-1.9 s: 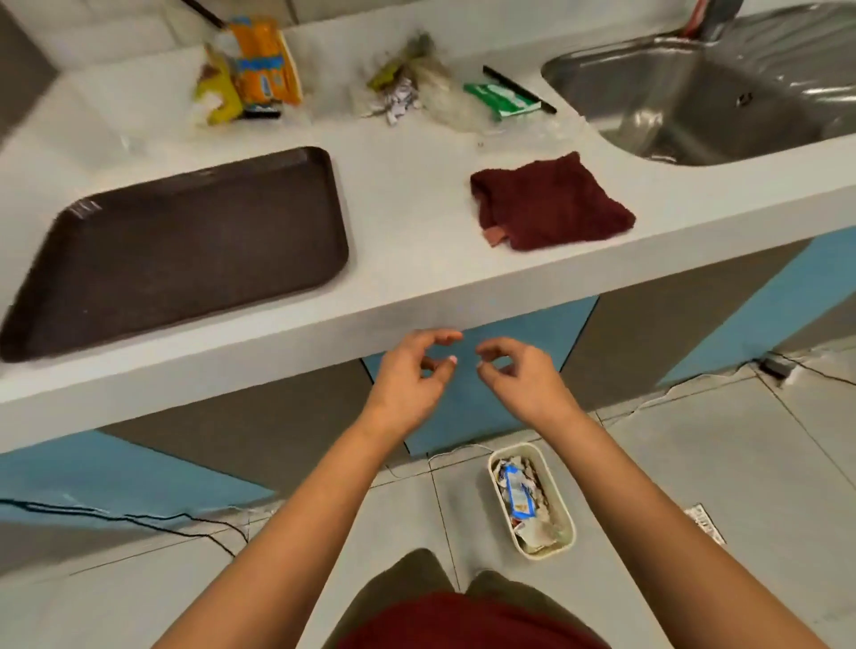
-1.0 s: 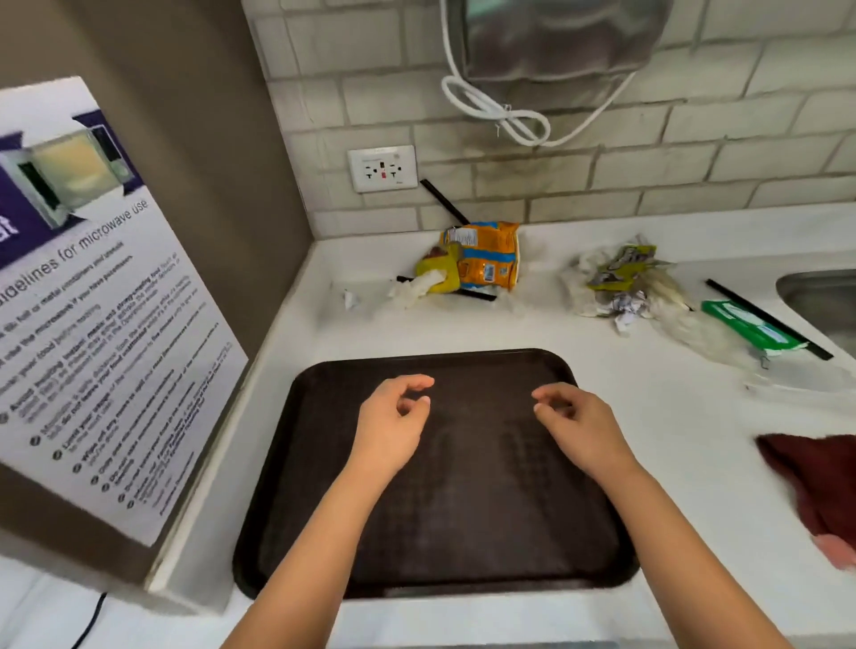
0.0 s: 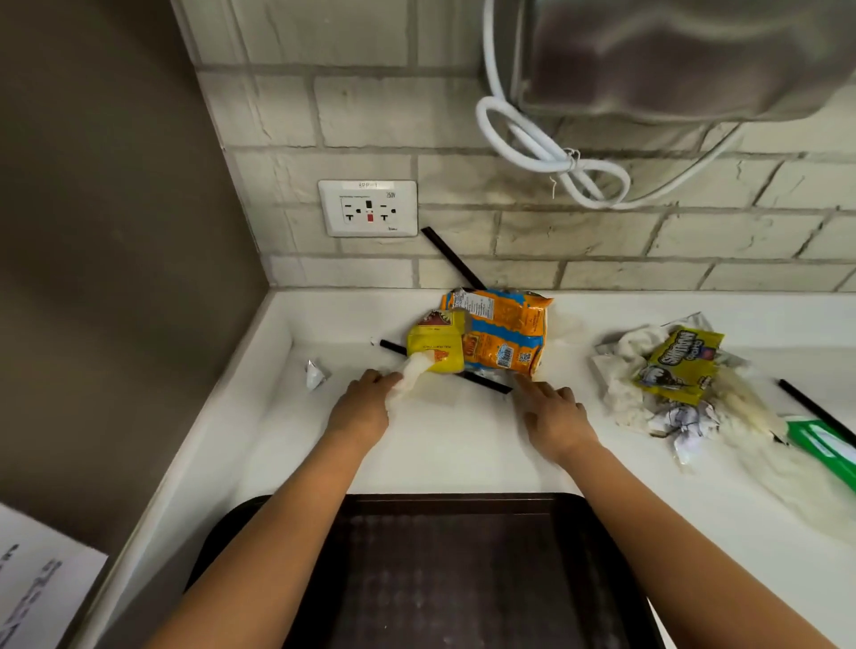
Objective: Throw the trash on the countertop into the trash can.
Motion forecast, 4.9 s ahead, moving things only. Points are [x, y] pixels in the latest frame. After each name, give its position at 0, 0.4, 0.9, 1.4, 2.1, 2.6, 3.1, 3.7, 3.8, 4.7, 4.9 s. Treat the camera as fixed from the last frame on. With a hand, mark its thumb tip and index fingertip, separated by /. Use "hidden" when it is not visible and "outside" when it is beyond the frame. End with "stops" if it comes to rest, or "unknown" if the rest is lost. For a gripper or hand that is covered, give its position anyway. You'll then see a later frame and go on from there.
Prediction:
white tissue: [409, 373] [387, 395] [380, 414] [399, 403] outside outside outside outside outside outside outside
clear plastic wrapper: hidden [515, 397] [428, 403] [504, 406] [756, 613] outside outside outside outside outside outside
left hand: [383, 403]/[400, 367] [371, 408]/[373, 392] [370, 429]/[374, 410] [397, 435]/[390, 415] outside outside outside outside outside outside outside
right hand: [531, 410]/[516, 370] [530, 416]/[524, 394] [420, 366]/[423, 379] [532, 418]/[528, 411] outside outside outside outside outside outside outside

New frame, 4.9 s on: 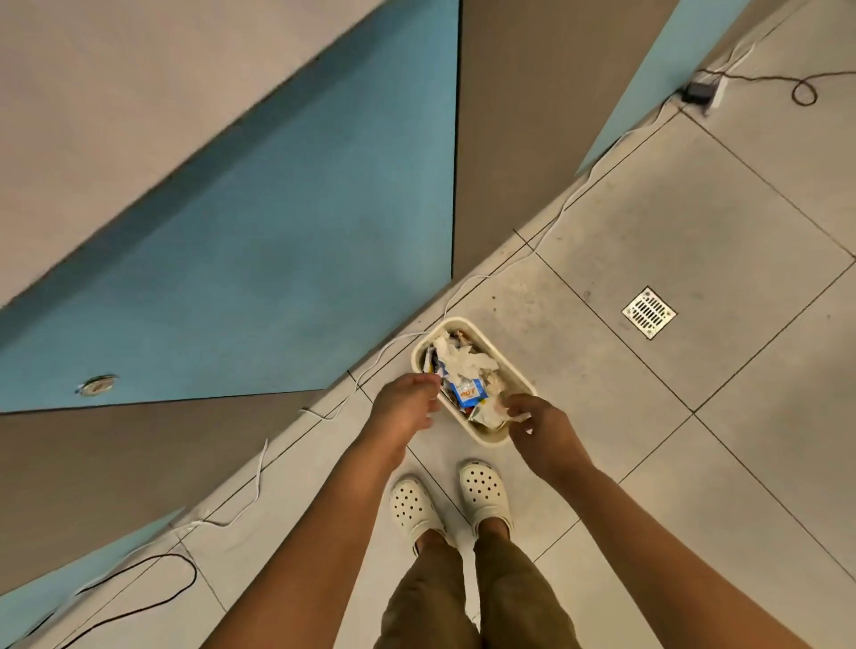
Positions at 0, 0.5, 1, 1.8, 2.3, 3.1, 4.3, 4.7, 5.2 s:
right hand: [513, 420]/[497, 398] [397, 293]/[320, 224] unknown

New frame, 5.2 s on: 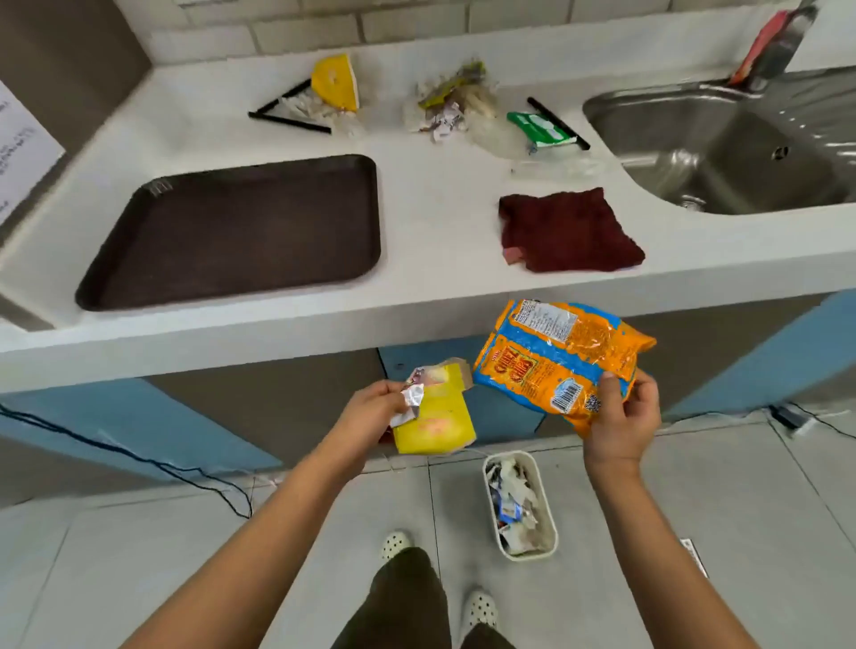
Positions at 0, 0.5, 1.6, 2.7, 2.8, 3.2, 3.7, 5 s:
small foil scrap: [408, 401] [468, 488] [509, 476] [545, 491] [545, 491] hidden hidden hidden
flat yellow carton: [435, 411] [483, 492] [516, 481] [524, 495] stops
orange and blue snack bag: [559, 359] [574, 491] [526, 511] [520, 520] stops
left hand: [410, 408]/[419, 400] [465, 500]/[466, 484] [508, 476]/[512, 472] [515, 474]/[520, 469] [525, 463]/[531, 458] [518, 370]/[527, 357] [366, 245]/[374, 229] [257, 124]/[278, 115]
right hand: [606, 376]/[619, 377] [591, 519]/[595, 514] [516, 543]/[520, 537] [534, 534]/[533, 517] [538, 519]/[538, 500] [530, 393]/[526, 368] [443, 270]/[431, 248] [344, 94]/[339, 82]

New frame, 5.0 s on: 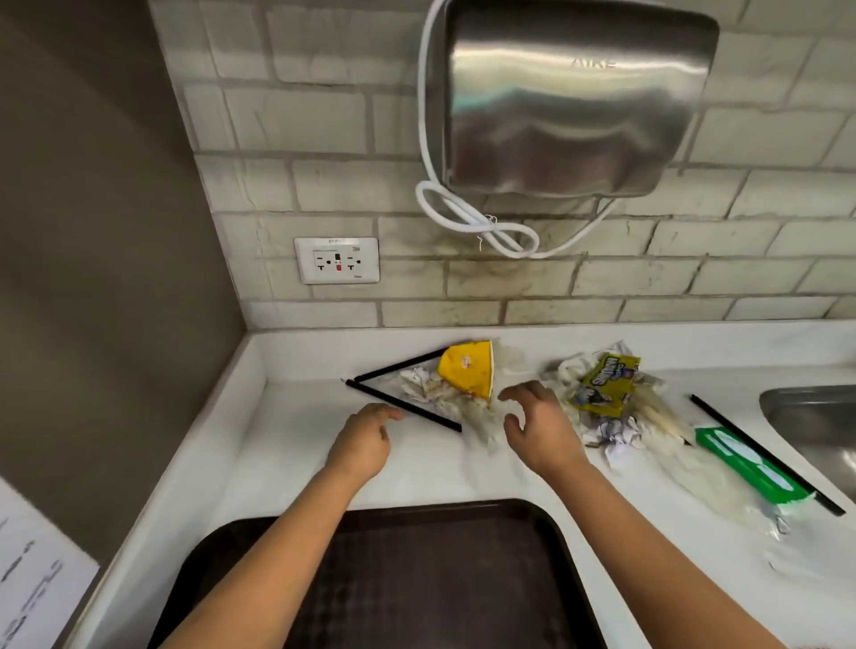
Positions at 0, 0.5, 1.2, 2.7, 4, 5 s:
black straw: [404, 405] [399, 409] [469, 408] outside hidden hidden
flattened yellow paper cup: [468, 367] [462, 369] [582, 465] outside outside outside
left hand: [374, 427]/[399, 409] [374, 401]/[390, 385] [432, 448]/[445, 431] outside outside outside
right hand: [510, 414]/[498, 392] [479, 363]/[473, 332] [614, 482]/[612, 476] outside outside outside

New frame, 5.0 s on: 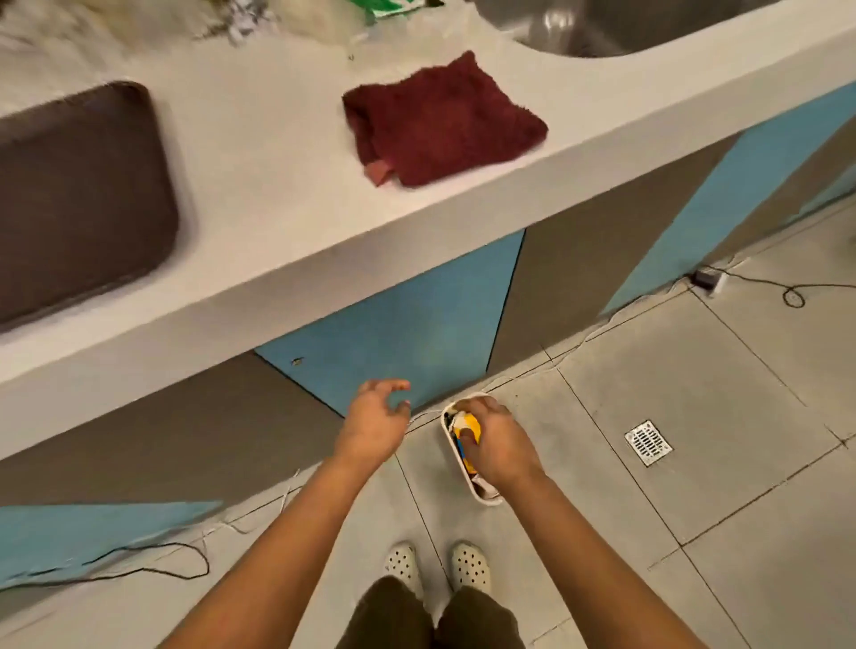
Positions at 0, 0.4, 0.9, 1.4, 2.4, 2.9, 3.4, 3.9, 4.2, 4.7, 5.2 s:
crumpled white paper: hidden hidden hidden hidden hidden hidden hidden [86, 69] [109, 73] outside outside
crumpled translucent plastic bag: outside outside outside outside outside outside outside outside [140, 14] outside [126, 3]
left hand: [407, 406]/[413, 390] [252, 268]/[264, 238] outside outside outside outside outside outside outside outside outside
right hand: [463, 429]/[452, 403] [334, 271]/[302, 244] [53, 113]/[12, 86] outside [66, 46]/[79, 40] [94, 50]/[89, 37] [60, 68]/[53, 47] [96, 16]/[91, 16] [113, 67]/[115, 69] outside outside

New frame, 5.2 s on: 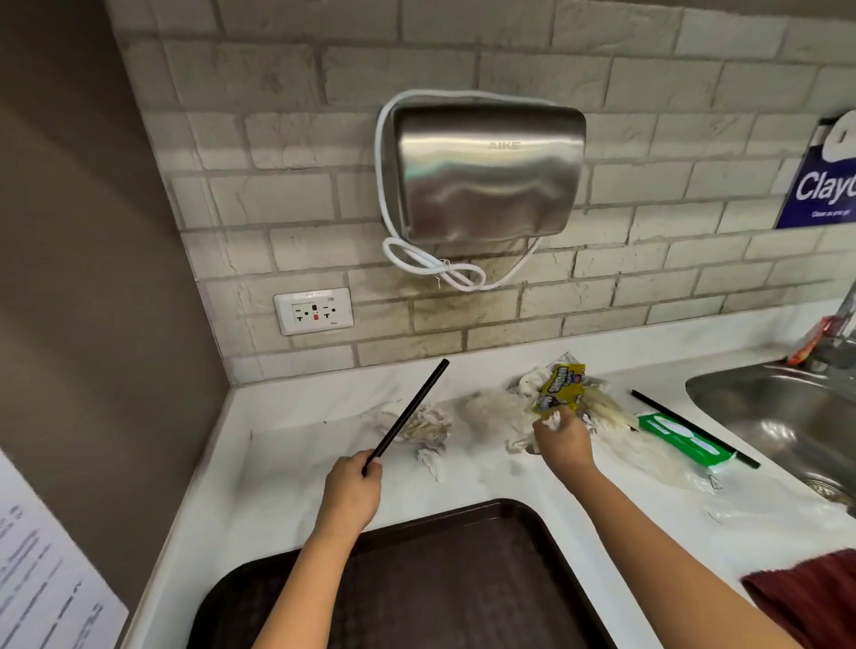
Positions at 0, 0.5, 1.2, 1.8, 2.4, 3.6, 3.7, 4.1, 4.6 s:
black straw: [407, 415] [506, 462] outside outside outside outside outside hidden hidden
crumpled white paper: [535, 434] [631, 495] outside outside outside outside outside outside outside
left hand: [374, 458]/[380, 451] [460, 526]/[467, 506] outside outside outside outside outside outside outside
right hand: [545, 428]/[543, 416] [630, 509]/[635, 486] outside outside outside outside outside outside outside

